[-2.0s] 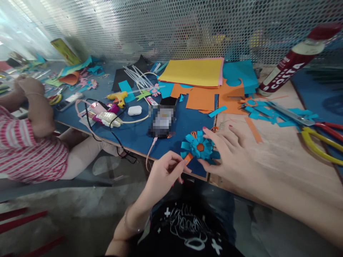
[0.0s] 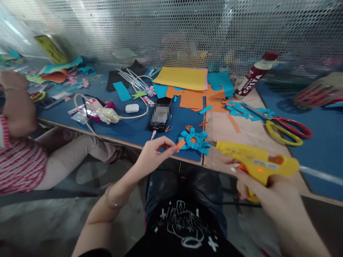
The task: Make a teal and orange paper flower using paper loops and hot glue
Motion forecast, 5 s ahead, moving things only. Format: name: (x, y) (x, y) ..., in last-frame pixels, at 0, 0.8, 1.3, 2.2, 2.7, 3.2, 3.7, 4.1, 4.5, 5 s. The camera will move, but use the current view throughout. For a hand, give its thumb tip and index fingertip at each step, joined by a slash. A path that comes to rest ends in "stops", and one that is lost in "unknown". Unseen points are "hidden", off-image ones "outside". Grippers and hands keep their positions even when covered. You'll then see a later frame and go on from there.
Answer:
yellow hot glue gun: hidden (229, 183) (229, 184) (154, 109) (125, 80) (107, 94) stops
orange paper loop: (181, 144) (187, 156) (187, 156) (180, 154) (141, 155) (167, 156) (185, 148) (186, 144) (189, 147) (187, 150)
left hand: (177, 147)/(175, 150) (188, 161)/(184, 160) (188, 162)/(185, 161) (178, 161)/(175, 159) (142, 163)/(136, 163) (166, 161)/(163, 158) (184, 153)/(184, 149) (187, 149)/(185, 145) (191, 152)/(187, 149) (189, 155)/(185, 152)

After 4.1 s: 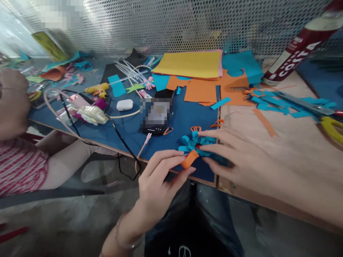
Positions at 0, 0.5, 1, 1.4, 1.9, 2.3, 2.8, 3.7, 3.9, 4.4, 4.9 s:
teal paper flower with orange center: (200, 146) (200, 147) (199, 148) (201, 141) (205, 143) (207, 146) (207, 147) (208, 149) (208, 150) (209, 146) (213, 134)
orange paper loop: (190, 159) (194, 162) (191, 167) (194, 177) (200, 173) (201, 168) (200, 169) (199, 173) (197, 174) (198, 170) (202, 152)
left hand: (190, 166)/(187, 160) (198, 171)/(191, 166) (194, 175)/(188, 171) (201, 188)/(191, 184) (211, 186)/(202, 180) (200, 172)/(202, 176) (201, 172)/(202, 181) (198, 172)/(177, 165) (197, 173)/(176, 154) (173, 167)/(162, 148) (164, 151)/(164, 143)
right hand: (206, 155)/(201, 151) (207, 154)/(200, 152) (206, 157)/(198, 153) (211, 154)/(201, 150) (220, 167)/(207, 162) (221, 180)/(210, 164) (221, 180)/(208, 165) (220, 183)/(208, 169) (219, 183)/(207, 171) (222, 175)/(210, 164) (223, 154)/(216, 147)

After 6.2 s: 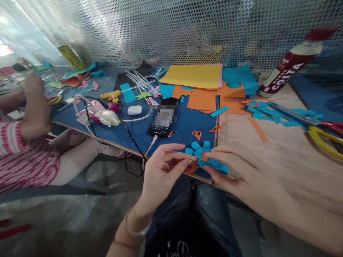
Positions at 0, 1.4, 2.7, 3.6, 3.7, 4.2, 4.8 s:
teal paper flower with orange center: (204, 157) (209, 166) (206, 159) (217, 146) (219, 143) (221, 149) (219, 149)
orange paper loop: (192, 168) hidden (192, 170) (226, 132) (224, 126) (229, 127) (228, 129)
left hand: (189, 158)/(183, 149) (208, 187)/(211, 167) (187, 176)/(192, 160) (213, 150)/(208, 131) (216, 142)/(213, 137) (222, 145)/(214, 143) (222, 146)/(214, 144)
right hand: (206, 165)/(203, 158) (229, 178)/(227, 190) unknown

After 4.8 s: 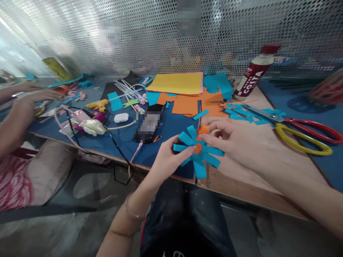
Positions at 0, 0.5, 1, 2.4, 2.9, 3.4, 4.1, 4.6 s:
teal paper flower with orange center: (197, 149) (197, 149) (196, 149) (171, 142) (176, 147) (179, 134) (190, 138) (191, 139)
orange paper loop: (203, 130) (202, 133) (203, 134) (178, 156) (185, 163) (193, 145) (202, 153) (202, 153)
orange paper loop: hidden hidden hidden (198, 134) (209, 128) (201, 136) (204, 144) hidden
left hand: (198, 146)/(193, 144) (196, 146)/(193, 144) (196, 147)/(191, 147) (164, 149)/(167, 139) (170, 152)/(173, 145) (179, 136)/(171, 127) (190, 138)/(181, 128) (192, 141)/(184, 129)
right hand: (199, 134)/(206, 140) (197, 138)/(200, 142) (195, 141)/(198, 144) (204, 135)/(199, 135) (211, 126)/(208, 126) (206, 136)/(207, 135) (205, 141)/(206, 140) (204, 142)/(211, 129)

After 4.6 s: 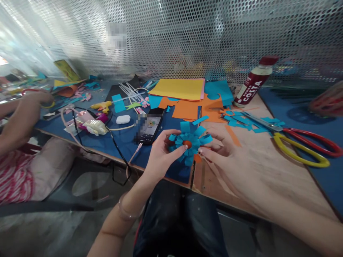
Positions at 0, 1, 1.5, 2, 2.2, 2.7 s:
teal paper flower with orange center: (188, 143) (184, 134) (156, 133) (82, 142) (89, 149) (117, 153)
yellow hot glue gun: (102, 106) (102, 106) (102, 106) (102, 106) (99, 106) (86, 56)
orange paper loop: (197, 158) (186, 152) (158, 154) (87, 165) (82, 167) (110, 168)
orange paper loop: hidden hidden hidden (80, 148) (76, 152) (108, 150)
left hand: (188, 146)/(181, 133) (188, 141)/(176, 113) (159, 142)/(154, 114) (77, 143)/(92, 131) (90, 144)/(98, 135) (116, 152)/(124, 144)
right hand: (199, 147)/(208, 135) (192, 147)/(202, 129) (193, 134)/(192, 126) (99, 104)/(103, 99) (84, 106)/(90, 102) (83, 70)/(78, 71)

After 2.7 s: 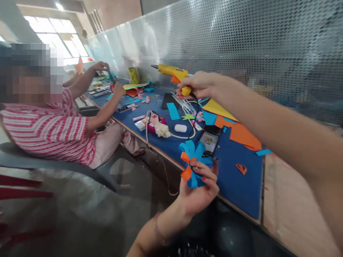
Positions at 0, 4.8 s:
teal paper flower with orange center: (194, 163) (246, 189)
orange paper loop: (186, 174) (232, 188)
orange paper loop: (185, 158) (225, 168)
left hand: (195, 162)/(200, 157) (217, 169)/(221, 165)

